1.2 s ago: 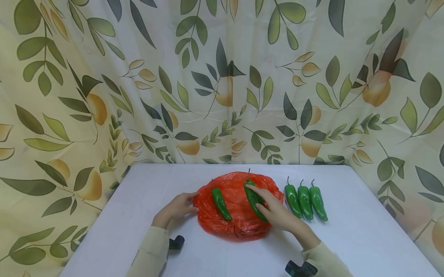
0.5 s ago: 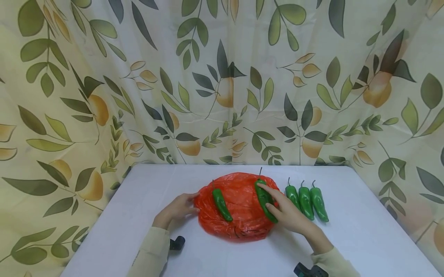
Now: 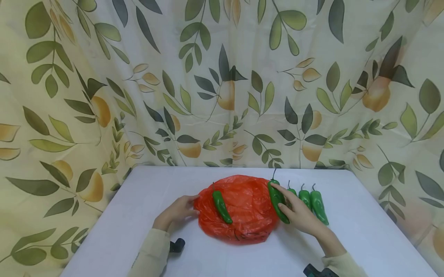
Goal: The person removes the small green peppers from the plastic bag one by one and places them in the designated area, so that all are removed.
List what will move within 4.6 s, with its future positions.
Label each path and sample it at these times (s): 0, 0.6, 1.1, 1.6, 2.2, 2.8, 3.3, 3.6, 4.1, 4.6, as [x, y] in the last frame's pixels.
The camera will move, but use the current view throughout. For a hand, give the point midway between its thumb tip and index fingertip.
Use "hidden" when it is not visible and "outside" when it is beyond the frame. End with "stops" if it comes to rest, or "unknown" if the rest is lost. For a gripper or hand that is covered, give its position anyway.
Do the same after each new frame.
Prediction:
green pepper: [277, 200] [296, 194] [305, 193] [321, 192] [327, 200] [332, 206] stops
right hand: [282, 193] [301, 188] [311, 187] [326, 186] [334, 192] [339, 196] stops

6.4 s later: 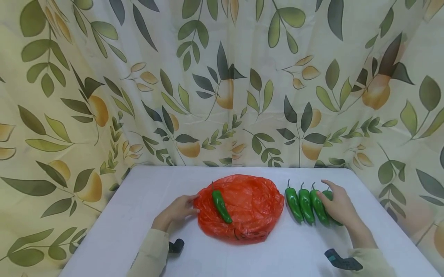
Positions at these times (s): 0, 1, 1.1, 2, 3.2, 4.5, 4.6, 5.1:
right hand: [327, 185] [324, 184] [322, 184] [286, 193] [244, 211] [227, 219] [227, 219] [235, 221]

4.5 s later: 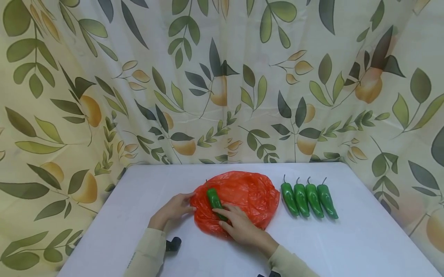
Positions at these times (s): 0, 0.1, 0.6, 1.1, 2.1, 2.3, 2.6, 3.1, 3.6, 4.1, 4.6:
green pepper: [216, 203] [215, 203] [223, 203] [228, 198] [239, 195] [242, 196] [244, 196] [247, 194] [264, 194] [280, 190] [303, 182]
right hand: [223, 216] [224, 216] [231, 218] [234, 206] [243, 196] [246, 196] [248, 195] [252, 192] [268, 190] [285, 184] [308, 177]

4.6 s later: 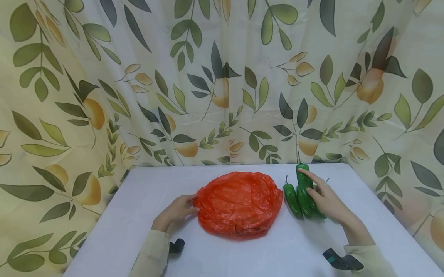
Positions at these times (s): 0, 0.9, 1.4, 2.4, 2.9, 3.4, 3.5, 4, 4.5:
green pepper: [305, 183] [340, 183] [346, 193] [345, 203] [342, 202] stops
right hand: [311, 178] [347, 176] [354, 185] [354, 193] [351, 192] [351, 193] [352, 192] [354, 186] [344, 179]

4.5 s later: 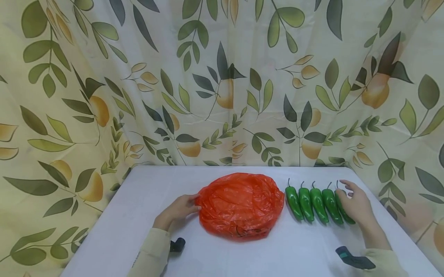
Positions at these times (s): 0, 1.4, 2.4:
right hand: [347, 183] [301, 188] [279, 201]

